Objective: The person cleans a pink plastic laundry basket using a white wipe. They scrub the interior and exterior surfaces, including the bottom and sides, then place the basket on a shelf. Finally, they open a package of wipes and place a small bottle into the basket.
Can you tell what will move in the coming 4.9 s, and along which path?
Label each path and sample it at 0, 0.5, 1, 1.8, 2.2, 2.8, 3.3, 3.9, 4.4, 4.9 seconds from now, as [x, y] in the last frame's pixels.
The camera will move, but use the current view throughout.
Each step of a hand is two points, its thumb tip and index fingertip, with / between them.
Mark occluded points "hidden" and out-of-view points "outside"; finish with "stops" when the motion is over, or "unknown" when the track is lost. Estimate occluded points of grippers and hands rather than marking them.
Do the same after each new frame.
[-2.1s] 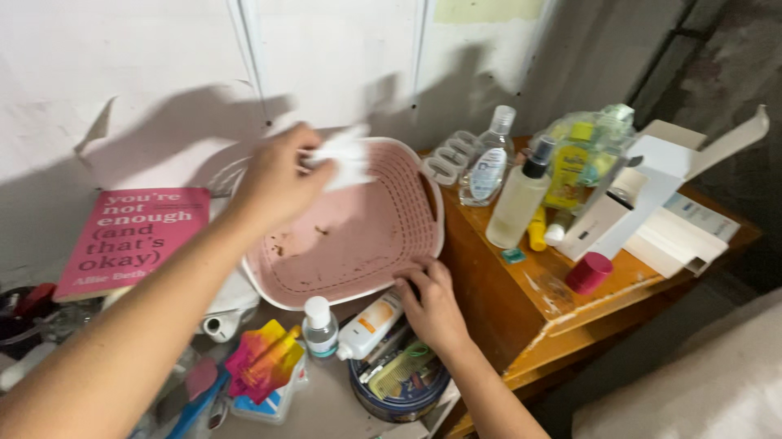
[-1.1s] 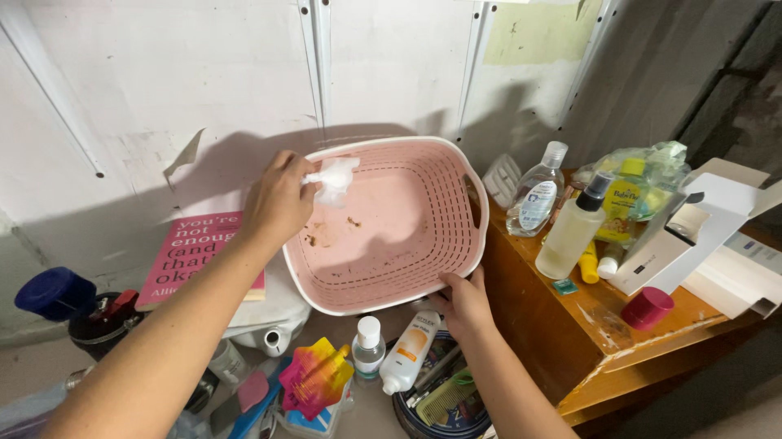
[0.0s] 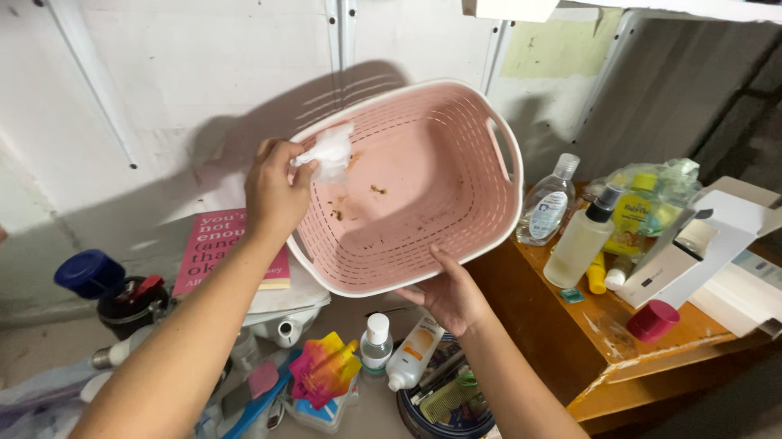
pink plastic basket: [403, 189] [413, 168] [341, 164] [187, 203] [97, 230] [58, 245] [29, 312] outside outside outside
white wipe: [330, 151] [309, 150] [102, 209] outside outside outside outside outside outside outside
left hand: [312, 164]/[300, 155] [296, 160]/[276, 150] [47, 190]/[35, 160] outside outside outside outside outside/[4, 433] outside/[234, 428] outside
right hand: [434, 247]/[413, 244] [437, 259]/[429, 260] [362, 277]/[351, 277] [226, 331]/[226, 297] [171, 361]/[176, 308] [90, 371]/[120, 322] outside/[150, 363] outside outside outside

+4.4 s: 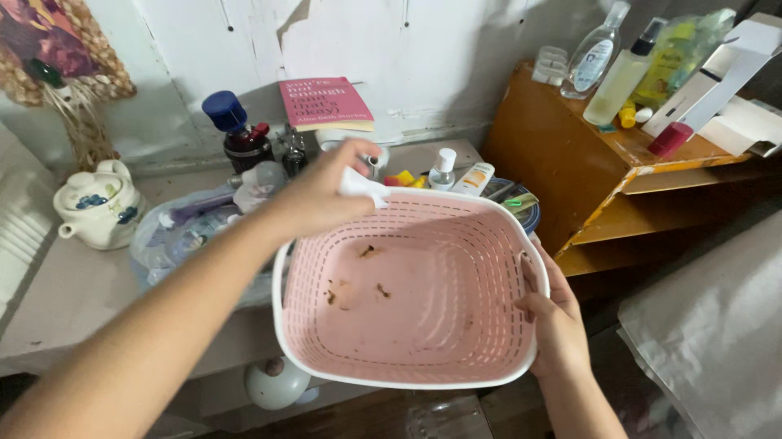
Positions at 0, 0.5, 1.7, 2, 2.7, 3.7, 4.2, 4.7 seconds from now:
pink plastic basket: [409, 288] [403, 286] [393, 272] stops
white wipe: [363, 188] [441, 253] [450, 314] [431, 259] [446, 241] [443, 327] [443, 337] [422, 312]
left hand: [371, 206]/[378, 158] [429, 256]/[434, 246] [445, 300]/[448, 299] [419, 258]/[428, 256] [434, 259]/[447, 250] [444, 319]/[449, 321] [449, 331]/[451, 332] [412, 300]/[420, 297]
right hand: [522, 304]/[530, 243] [511, 291]/[520, 232] [502, 281]/[512, 228] [499, 256]/[514, 204] [492, 215]/[462, 179] stops

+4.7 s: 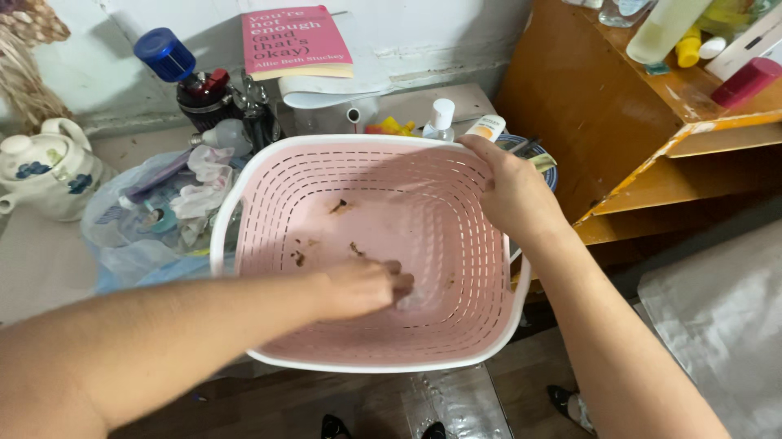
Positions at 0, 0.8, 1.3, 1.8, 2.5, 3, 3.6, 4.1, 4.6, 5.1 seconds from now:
pink plastic basket: [370, 254] [362, 251] [364, 254] [367, 252] [367, 243] [365, 243] [362, 244] [370, 235] [368, 250] [368, 249]
white wipe: [409, 299] [430, 223] [417, 193] [329, 198] hidden hidden [395, 214] [343, 218] [357, 265] hidden
left hand: [398, 285]/[408, 281] [425, 269]/[448, 234] [402, 238]/[434, 212] [321, 236]/[331, 218] [330, 215]/[333, 221] [328, 207]/[333, 211] [389, 219]/[397, 219] [349, 208]/[360, 203] [353, 244]/[363, 247] [352, 237]/[354, 239]
right hand: [494, 186]/[463, 139] [489, 186]/[459, 136] [485, 185]/[461, 137] [491, 184]/[462, 137] [460, 164]/[431, 132] [456, 164]/[429, 134] [453, 162]/[424, 134] [451, 159]/[433, 130] [393, 155]/[396, 138] [397, 153]/[401, 138]

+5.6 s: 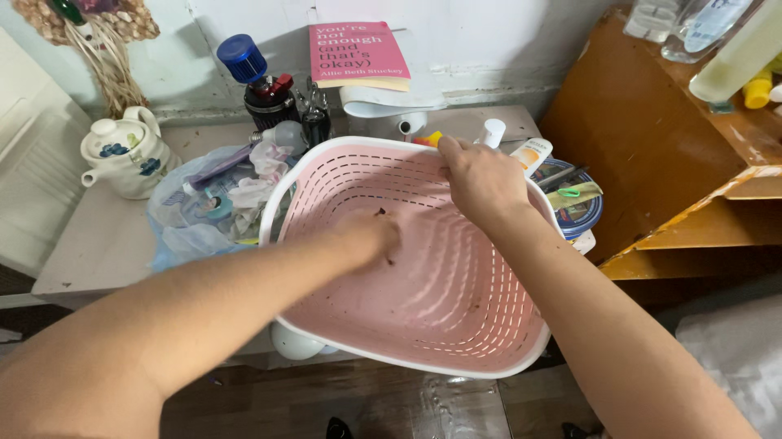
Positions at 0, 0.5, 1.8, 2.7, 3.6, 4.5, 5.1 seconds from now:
left hand: [388, 252]/[394, 250] [349, 260]/[354, 258] [456, 321]/[462, 319] [421, 244]/[446, 230] [402, 245]/[406, 243] [391, 241]/[395, 235] [343, 268]/[349, 266]

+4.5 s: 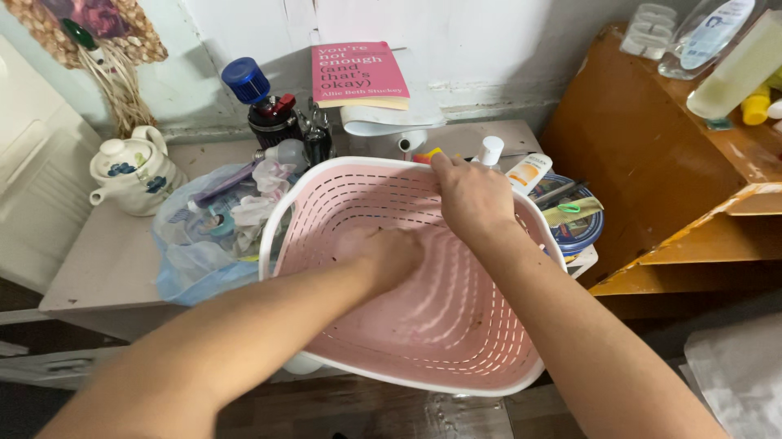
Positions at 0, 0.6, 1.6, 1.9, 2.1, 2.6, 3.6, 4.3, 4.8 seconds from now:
pink plastic basket: [409, 274] [410, 273] [407, 277] [407, 278] [407, 278] [408, 275] [423, 282] [444, 284] [449, 280]
white wipe: hidden hidden hidden [389, 284] [389, 289] [389, 301] [376, 257] [368, 241] [387, 241]
left hand: [390, 254]/[395, 249] [343, 281]/[349, 279] [392, 272]/[394, 273] [390, 270]/[397, 248] [385, 275]/[393, 270] [393, 287]/[402, 284] [344, 178]/[346, 167] [346, 179]/[355, 175] [343, 183]/[354, 175]
right hand: [442, 185]/[446, 174] [445, 184]/[448, 174] [440, 187]/[445, 176] [442, 187]/[446, 176] [443, 187]/[445, 177] [445, 183]/[444, 173] [380, 260]/[381, 248] [383, 266]/[365, 244] [398, 256]/[386, 241]

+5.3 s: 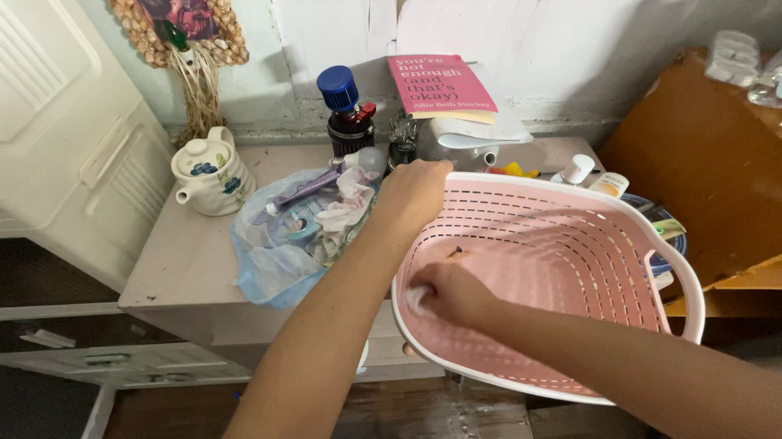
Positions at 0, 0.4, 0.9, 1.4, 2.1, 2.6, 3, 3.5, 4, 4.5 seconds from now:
pink plastic basket: [540, 288] [537, 288] [537, 301] [540, 287] [533, 273] [528, 274] [525, 266] [535, 262] [542, 260] [527, 265]
white wipe: [419, 298] [415, 274] [411, 297] [421, 326] [440, 328] [437, 315] [432, 241] [487, 256] [513, 289] [478, 303]
left hand: [433, 183]/[442, 179] [435, 179]/[442, 174] [439, 188]/[453, 182] [425, 186]/[434, 180] [429, 176]/[439, 169] [424, 174]/[433, 171] [420, 176]/[431, 168] [426, 175]/[434, 169] [428, 180]/[436, 171] [418, 185]/[427, 166]
right hand: [426, 300]/[412, 287] [422, 280]/[416, 266] [419, 304]/[403, 283] [431, 319]/[412, 316] [440, 324]/[425, 329] [448, 306]/[431, 304] [451, 259]/[431, 239] [502, 258]/[490, 243] [511, 288]/[500, 289] [587, 264]/[590, 211]

